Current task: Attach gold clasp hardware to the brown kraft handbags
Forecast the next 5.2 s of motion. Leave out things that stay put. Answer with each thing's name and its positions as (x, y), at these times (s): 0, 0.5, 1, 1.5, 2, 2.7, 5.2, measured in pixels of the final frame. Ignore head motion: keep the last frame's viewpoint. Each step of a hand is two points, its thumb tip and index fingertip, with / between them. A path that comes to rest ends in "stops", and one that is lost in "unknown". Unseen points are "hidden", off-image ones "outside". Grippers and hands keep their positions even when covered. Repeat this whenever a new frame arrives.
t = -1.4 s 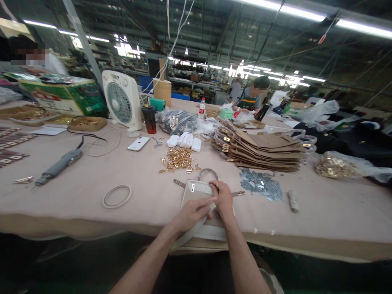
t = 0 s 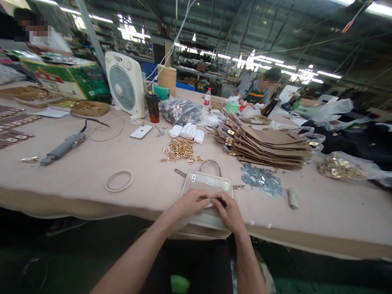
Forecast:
wide tape strip with yellow backing: hidden hidden hidden hidden (210, 212) hidden (156, 234)
left hand: (211, 201)/(211, 205) (209, 202)/(210, 206) (208, 201)/(211, 204) (209, 199)/(210, 203) (209, 208)/(210, 210) (205, 214)/(208, 216) (150, 194)/(138, 183)
right hand: (213, 200)/(211, 201) (212, 202)/(211, 202) (212, 200)/(210, 200) (212, 199)/(210, 201) (223, 187)/(222, 187) (192, 175)/(191, 176) (220, 207)/(224, 195)

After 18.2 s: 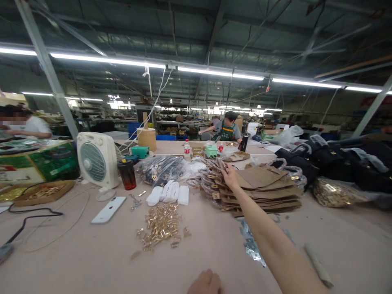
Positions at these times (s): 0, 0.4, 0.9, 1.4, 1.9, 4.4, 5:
brown kraft handbag: (256, 176) (258, 176) (259, 178) (259, 178) hidden outside outside
right hand: (223, 169)/(224, 164) (224, 172)/(227, 167) (227, 183)/(225, 172) (228, 194)/(225, 179) unknown

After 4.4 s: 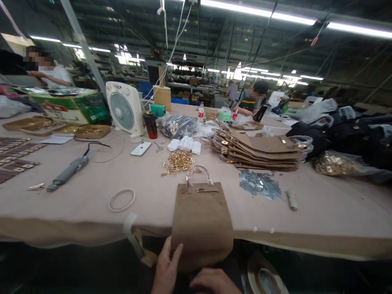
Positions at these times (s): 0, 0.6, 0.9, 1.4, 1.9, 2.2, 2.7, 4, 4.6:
thin white tape roll: (122, 200) (122, 200) (122, 200) (122, 200) (122, 200) (125, 201) (141, 191) (186, 193) (181, 196)
brown kraft handbag: (202, 225) (198, 225) (198, 224) (198, 221) (195, 230) stops
left hand: (181, 244)/(180, 235) (176, 238)/(176, 230) (175, 239)/(177, 234) (176, 239)/(177, 237) (109, 230)/(109, 223) (107, 211)/(108, 206) (127, 204)/(130, 200) (185, 207)/(187, 204) (182, 205)/(187, 193)

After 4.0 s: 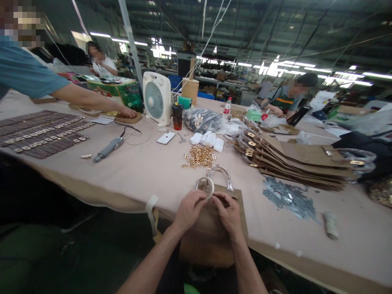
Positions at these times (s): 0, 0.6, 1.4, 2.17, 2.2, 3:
thin white tape roll: (205, 188) (199, 189) (192, 193) (195, 193) (194, 193) hidden
left hand: (206, 201)/(209, 199) (203, 198)/(209, 188) (207, 197)/(209, 198) (205, 204)/(205, 209) (205, 204)/(205, 209) (160, 165)/(164, 163)
right hand: (214, 197)/(213, 195) (215, 202)/(214, 203) (211, 200)/(215, 192) (209, 203)/(209, 207) (209, 204)/(209, 208) (218, 197)/(218, 200)

